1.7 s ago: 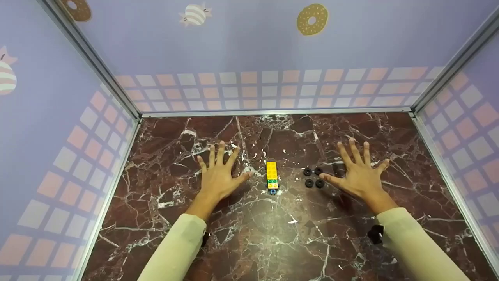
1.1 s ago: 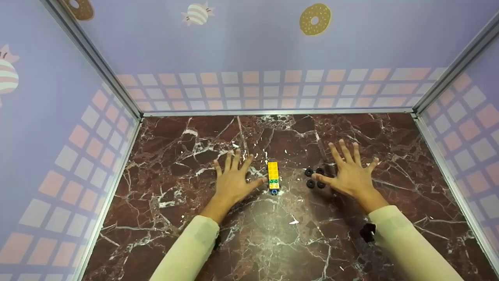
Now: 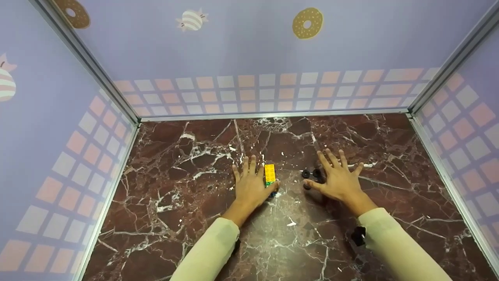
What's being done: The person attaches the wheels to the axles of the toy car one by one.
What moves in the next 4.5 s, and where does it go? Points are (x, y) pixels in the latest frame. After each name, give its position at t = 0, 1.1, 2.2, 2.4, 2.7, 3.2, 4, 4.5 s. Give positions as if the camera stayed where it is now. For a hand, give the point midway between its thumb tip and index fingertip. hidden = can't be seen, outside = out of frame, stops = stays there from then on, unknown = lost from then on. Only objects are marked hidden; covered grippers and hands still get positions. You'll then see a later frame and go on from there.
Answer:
right hand: (309, 162) (308, 165) (309, 165) (310, 165) (310, 164) (309, 166) (304, 174) (303, 181)

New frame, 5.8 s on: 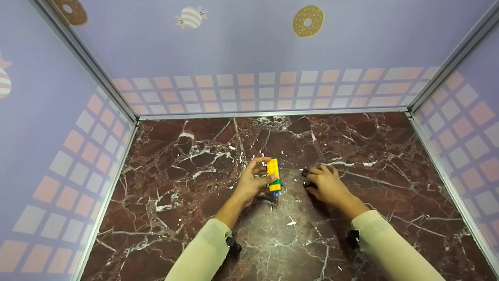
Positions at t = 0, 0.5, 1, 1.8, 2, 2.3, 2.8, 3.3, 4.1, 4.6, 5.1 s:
small black toy wheel: (307, 183) (306, 181) (305, 176) (300, 171) (298, 169) (295, 169) (293, 167) (290, 166) stops
right hand: (304, 184) (303, 179) (302, 174) (294, 169) (292, 168) (290, 166) (288, 166) (285, 165) stops

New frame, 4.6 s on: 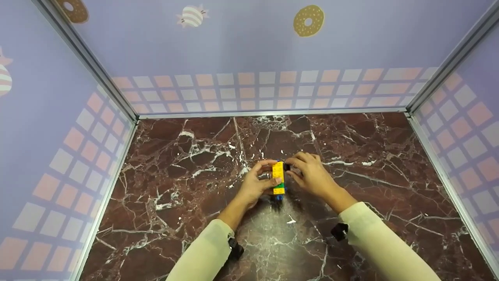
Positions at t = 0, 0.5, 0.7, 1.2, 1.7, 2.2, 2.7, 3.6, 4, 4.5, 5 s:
right hand: (282, 164) (282, 165) (282, 165) (283, 164) (284, 165) (285, 165) (285, 165) (285, 165) (287, 165) (297, 167) (307, 171)

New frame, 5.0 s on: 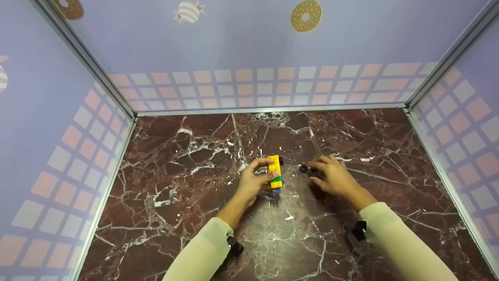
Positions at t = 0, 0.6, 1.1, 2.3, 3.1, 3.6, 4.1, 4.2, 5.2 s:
small black toy wheel: (315, 179) (315, 179) (315, 179) (315, 178) (313, 177) (310, 175) (306, 173) (305, 174) (299, 173)
right hand: (306, 168) (310, 175) (311, 176) (309, 175) (307, 174) (304, 172) (300, 171) (299, 171) (293, 170)

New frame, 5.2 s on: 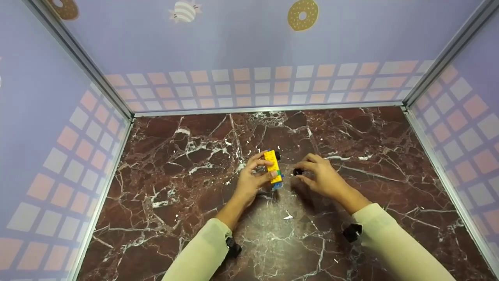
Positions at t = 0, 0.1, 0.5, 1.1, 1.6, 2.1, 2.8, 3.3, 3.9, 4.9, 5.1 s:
small black toy wheel: (297, 172) (296, 172) (293, 172) (288, 173) (287, 175) stops
right hand: (291, 169) (291, 169) (288, 169) (285, 171) (284, 173) stops

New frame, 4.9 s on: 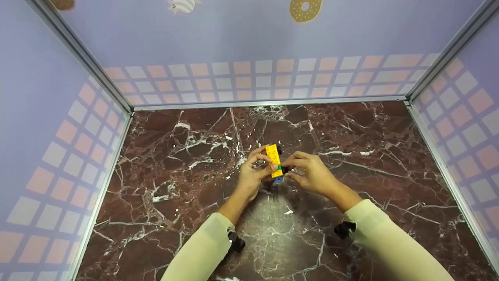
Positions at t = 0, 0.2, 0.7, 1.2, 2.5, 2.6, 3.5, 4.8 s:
small black toy wheel: (279, 149) (279, 149) (279, 149) (279, 147) (278, 149) (278, 149) (279, 150) (289, 155)
small black toy wheel: (285, 169) (284, 169) (285, 170) (284, 168) (282, 170) (282, 170) (283, 173) (288, 179)
right hand: (281, 168) (280, 169) (280, 168) (280, 168) (278, 168) (278, 169) (278, 166) (276, 149)

